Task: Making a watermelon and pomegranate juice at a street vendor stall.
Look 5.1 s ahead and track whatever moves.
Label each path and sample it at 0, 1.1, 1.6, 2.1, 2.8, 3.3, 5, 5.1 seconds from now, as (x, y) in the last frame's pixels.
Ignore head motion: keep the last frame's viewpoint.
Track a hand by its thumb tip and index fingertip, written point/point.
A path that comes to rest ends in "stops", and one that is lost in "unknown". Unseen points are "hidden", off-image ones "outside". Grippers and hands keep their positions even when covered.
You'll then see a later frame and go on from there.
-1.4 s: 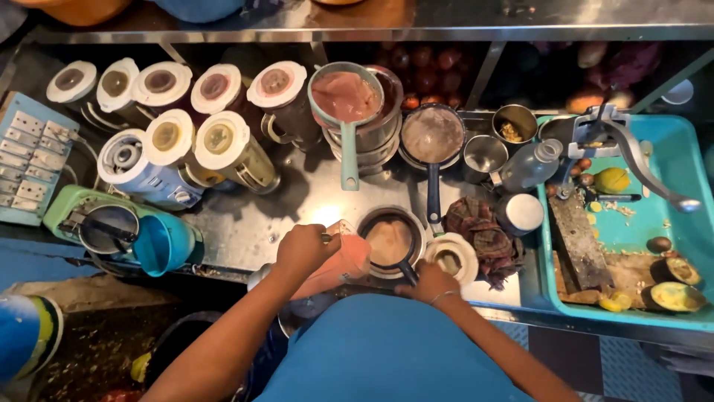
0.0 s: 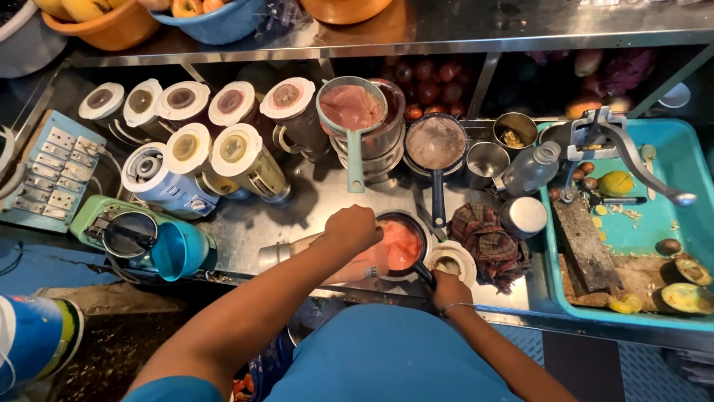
clear blender jar: (332, 260) (295, 163) stops
white blender lid: (451, 262) (451, 262) (452, 270) (455, 225) (274, 141) stops
black-handled strainer: (399, 245) (393, 244) (396, 235) (397, 254) (396, 250) (395, 250) hidden (278, 263)
left hand: (377, 233)/(363, 231) (309, 223)/(314, 226) (462, 253)/(473, 242) (433, 232)/(432, 209) (291, 181)/(278, 154) (344, 250)/(358, 269) (290, 366)/(292, 363) (278, 383)/(282, 380)

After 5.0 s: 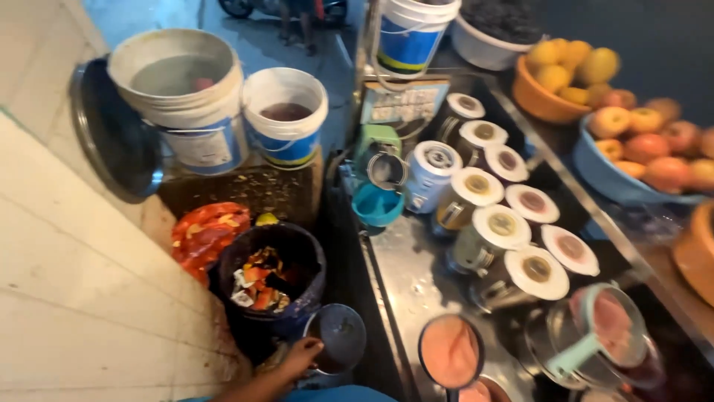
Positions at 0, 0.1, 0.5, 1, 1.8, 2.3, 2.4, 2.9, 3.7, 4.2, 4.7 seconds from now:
black-handled strainer: hidden (421, 302) (263, 196) (303, 270) (635, 323) hidden hidden hidden hidden hidden hidden
left hand: (324, 346)/(323, 345) (306, 341)/(306, 341) (262, 366)/(264, 358) (276, 369)/(275, 362) (383, 369)/(383, 362) (303, 281)/(304, 279) (288, 260)/(287, 255) (277, 261)/(280, 261) (213, 201)/(229, 192) (264, 187)/(265, 173) (320, 232)/(317, 235)

